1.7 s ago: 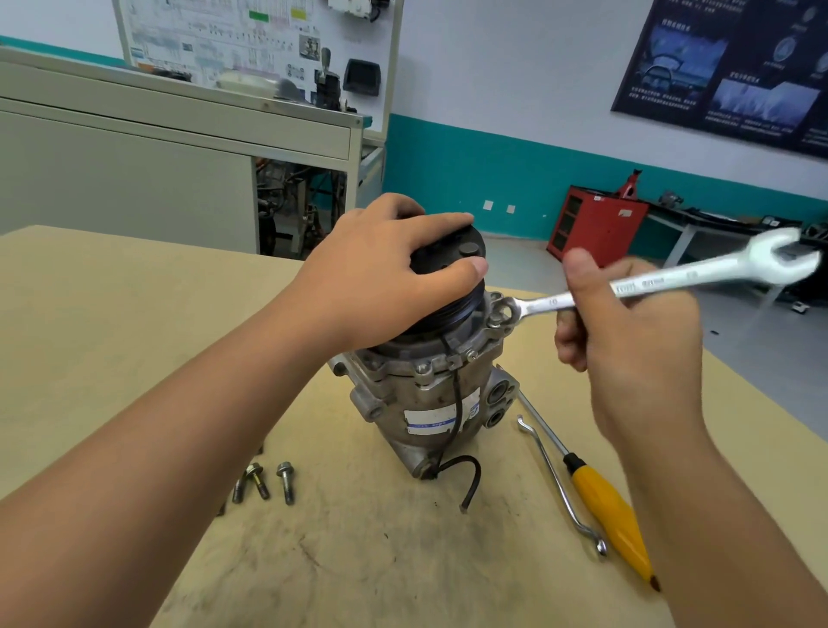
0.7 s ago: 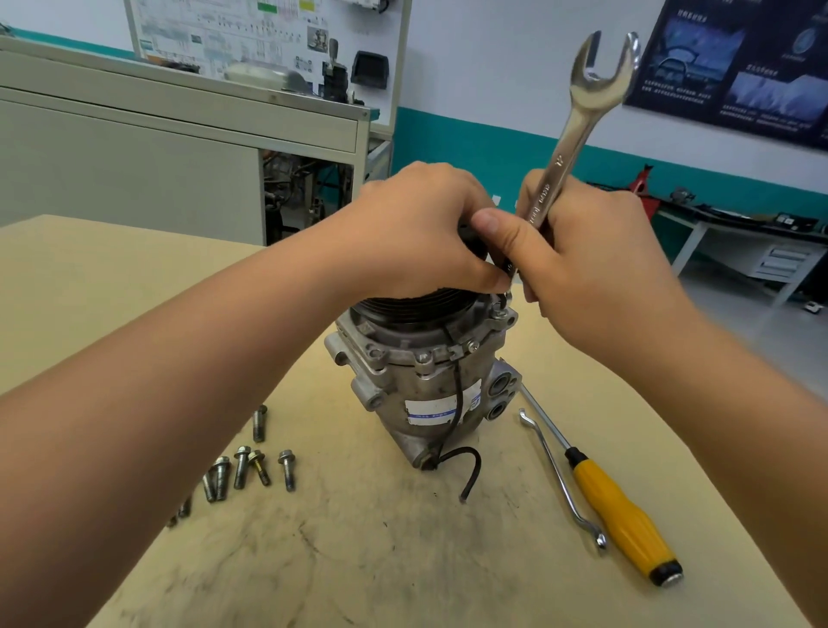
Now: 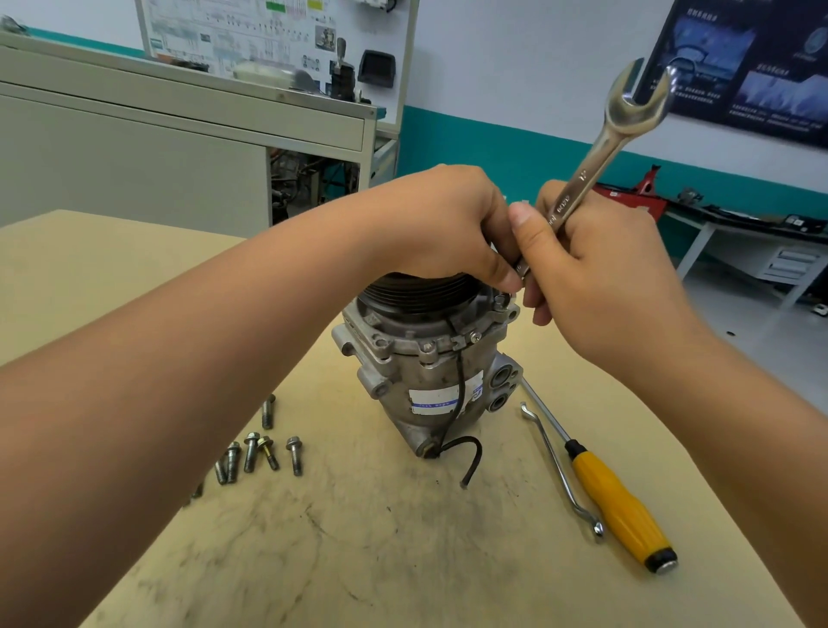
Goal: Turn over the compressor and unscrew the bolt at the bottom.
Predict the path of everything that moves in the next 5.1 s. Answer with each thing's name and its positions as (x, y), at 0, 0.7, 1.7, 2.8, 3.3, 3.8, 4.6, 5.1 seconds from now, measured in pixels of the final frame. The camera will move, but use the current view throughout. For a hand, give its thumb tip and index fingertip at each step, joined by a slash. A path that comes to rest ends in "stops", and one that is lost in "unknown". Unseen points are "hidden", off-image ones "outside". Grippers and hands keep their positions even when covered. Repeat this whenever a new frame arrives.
silver open-end wrench: (569, 201) (566, 194) (504, 180) (583, 181) (557, 187) (559, 192) (535, 183) (531, 179)
left hand: (528, 281)/(521, 278) (533, 278)/(548, 275) (532, 250)/(495, 251) (561, 243)/(555, 220) (542, 238)/(537, 226) (548, 239)/(544, 223) (533, 233)/(508, 235) (543, 229)/(534, 213)
right hand: (508, 199)/(520, 253) (561, 123)/(557, 145) (480, 123)/(487, 147) (547, 125)/(560, 141) (527, 138)/(525, 168) (533, 137)/(532, 169) (508, 138)/(523, 127) (518, 120)/(504, 135)

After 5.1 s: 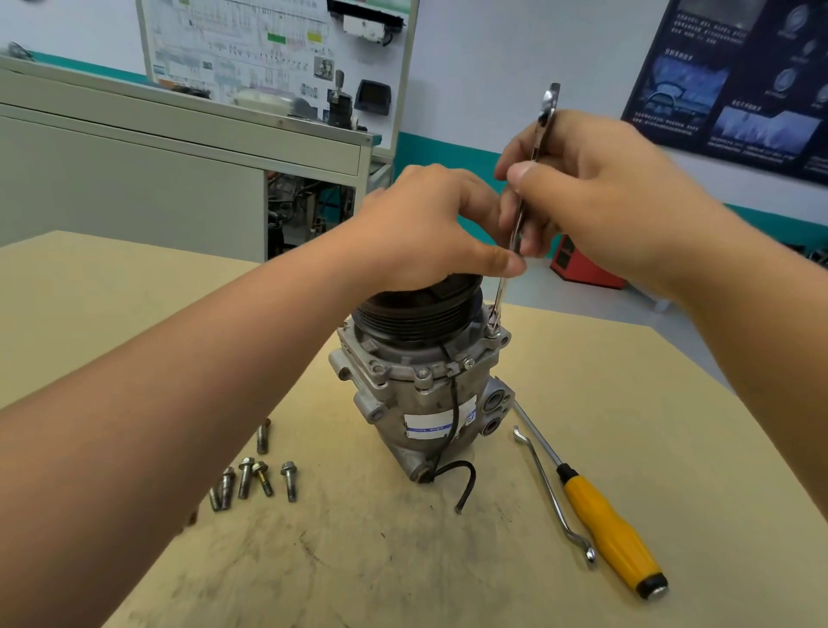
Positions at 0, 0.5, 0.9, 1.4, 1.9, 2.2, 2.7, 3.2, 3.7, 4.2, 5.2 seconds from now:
silver open-end wrench: (520, 218) (485, 217) (507, 216) (518, 219) (523, 218) (519, 213) (485, 214) (531, 212) (533, 223) (530, 219) (512, 211)
left hand: (532, 263)/(523, 248) (521, 266)/(484, 257) (538, 281)/(506, 261) (549, 283)/(504, 273) (528, 267)/(536, 259) (534, 268)/(521, 255) (518, 266)/(474, 264) (563, 277)/(538, 261) (551, 278)/(528, 260) (550, 276)/(510, 264) (550, 280)/(530, 266)
right hand: (508, 165)/(495, 178) (474, 167)/(468, 179) (470, 172)/(478, 205) (503, 173)/(500, 178) (498, 145)/(503, 192) (498, 151)/(492, 158) (459, 158)/(458, 172) (498, 121)/(516, 179) (506, 130)/(519, 191) (498, 140)/(489, 208) (500, 159)/(487, 197)

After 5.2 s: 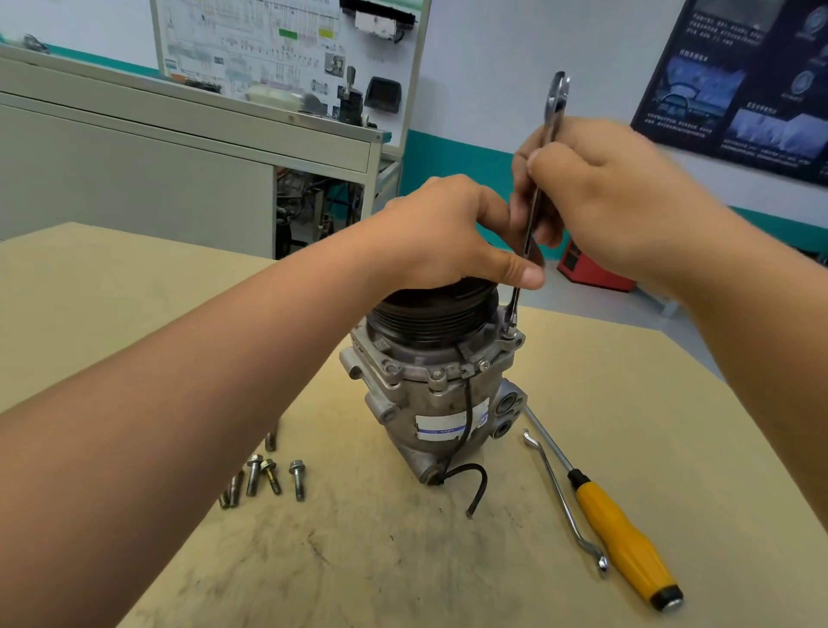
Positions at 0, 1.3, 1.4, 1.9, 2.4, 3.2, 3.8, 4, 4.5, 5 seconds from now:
silver open-end wrench: (534, 210) (535, 210) (538, 210) (511, 210) (547, 211) (542, 210) (515, 211) (520, 209) (544, 211) (515, 208)
left hand: (573, 282)/(550, 267) (542, 293)/(521, 279) (541, 291)/(529, 277) (538, 281)/(503, 273) (550, 296)/(517, 276) (556, 295)/(543, 277) (552, 297)/(510, 272) (534, 291)/(532, 284) (566, 278)/(510, 273) (555, 286)/(512, 265)
right hand: (523, 156)/(509, 195) (493, 179)/(507, 200) (496, 181)/(511, 198) (496, 182)/(492, 199) (528, 178)/(515, 180) (512, 158)/(512, 190) (489, 172)/(482, 197) (496, 160)/(492, 204) (521, 174)/(501, 184) (501, 155)/(475, 182)

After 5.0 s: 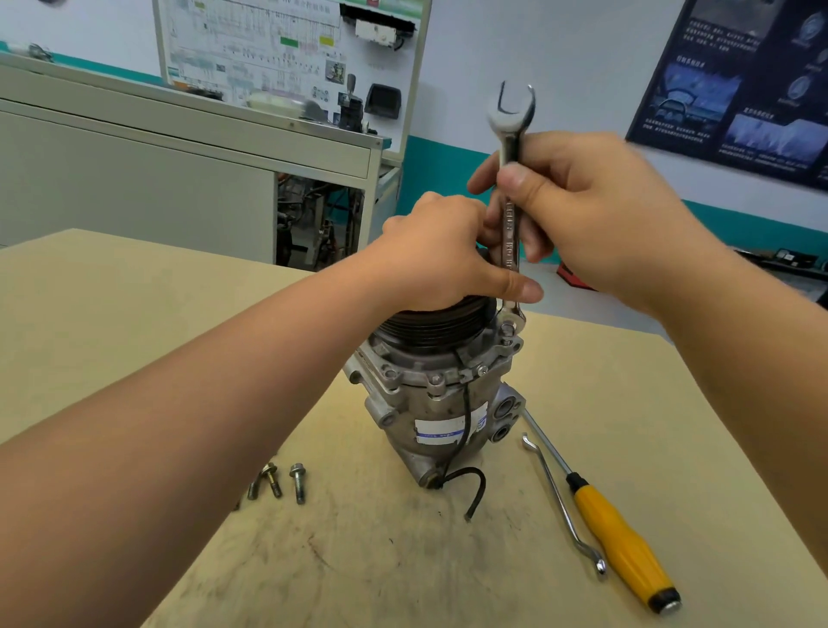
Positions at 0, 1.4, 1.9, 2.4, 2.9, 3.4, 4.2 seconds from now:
silver open-end wrench: (511, 215) (502, 215) (531, 212) (512, 213) (535, 212) (519, 212) (654, 179)
left hand: (551, 291)/(509, 271) (547, 294)/(511, 286) (563, 291)/(511, 280) (540, 288)/(515, 281) (546, 291)/(527, 283) (536, 286)/(515, 284) (519, 339)/(509, 324)
right hand: (497, 164)/(471, 190) (488, 183)/(467, 205) (514, 167)/(490, 187) (493, 188)/(474, 199) (508, 181)/(490, 195) (489, 194)/(476, 199) (619, 137)/(592, 167)

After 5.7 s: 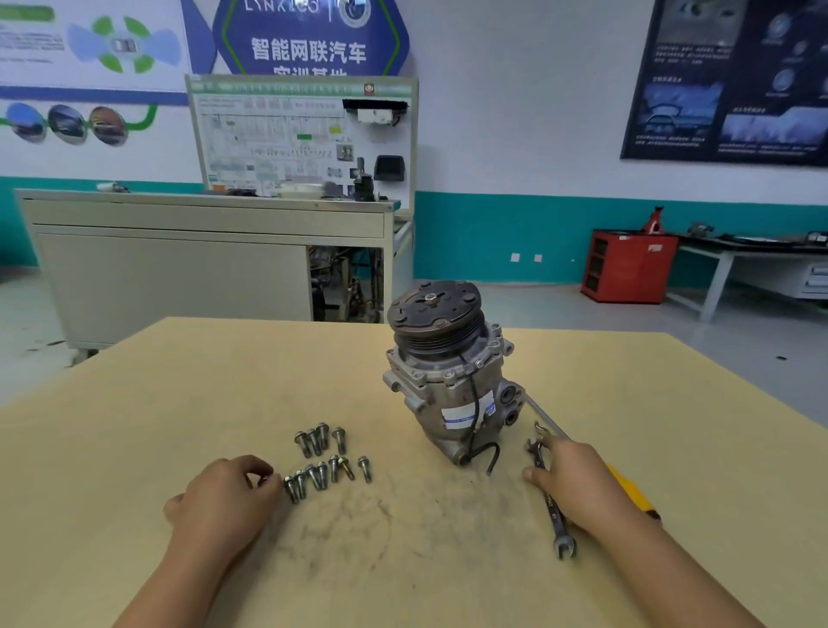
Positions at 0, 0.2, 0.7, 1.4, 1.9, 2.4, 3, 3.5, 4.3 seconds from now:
yellow-handled screwdriver: (605, 471) (605, 471) (606, 445) (720, 405) (701, 389) (681, 427) (657, 442) (616, 436) (616, 436)
left hand: (270, 463)/(275, 467) (281, 459)/(284, 457) (441, 330)/(403, 275) (478, 321)/(438, 274) (479, 331)/(444, 271) (471, 327)/(451, 269) (471, 328)/(461, 267) (471, 330)/(464, 261) (470, 322)/(487, 251)
right hand: (521, 461)/(537, 446) (550, 437)/(572, 453) (596, 457)/(619, 463) (718, 433)/(705, 414) (671, 410)/(665, 384) (655, 442)/(697, 471) (655, 459)/(679, 471) (488, 347)/(494, 288) (438, 345)/(454, 271)

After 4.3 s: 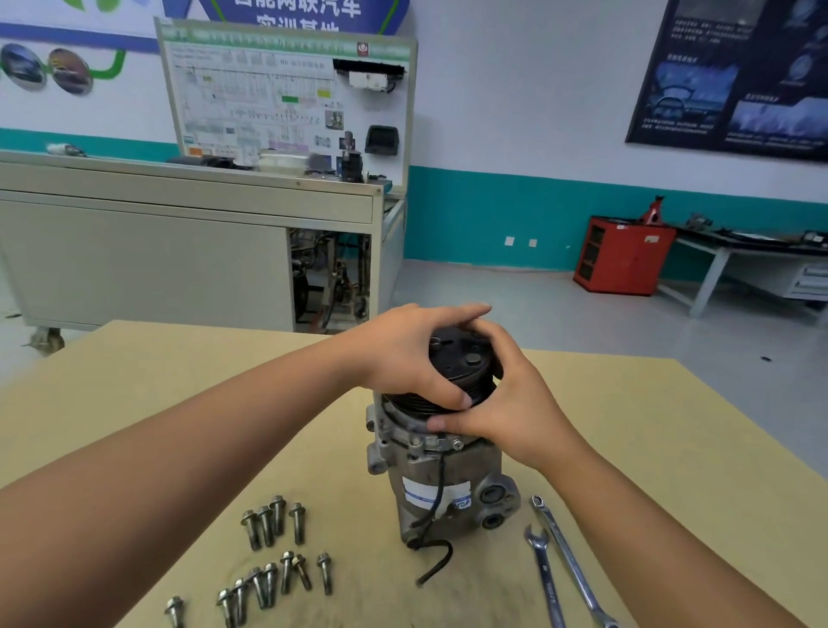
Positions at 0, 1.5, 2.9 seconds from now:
compressor front assembly with black pulley: (442, 385) (472, 400) (498, 586)
left hand: (466, 398)/(493, 298) (520, 382)/(579, 178) (547, 592)/(580, 408)
right hand: (423, 430)/(448, 324) (447, 451)/(513, 266) outside/(525, 490)

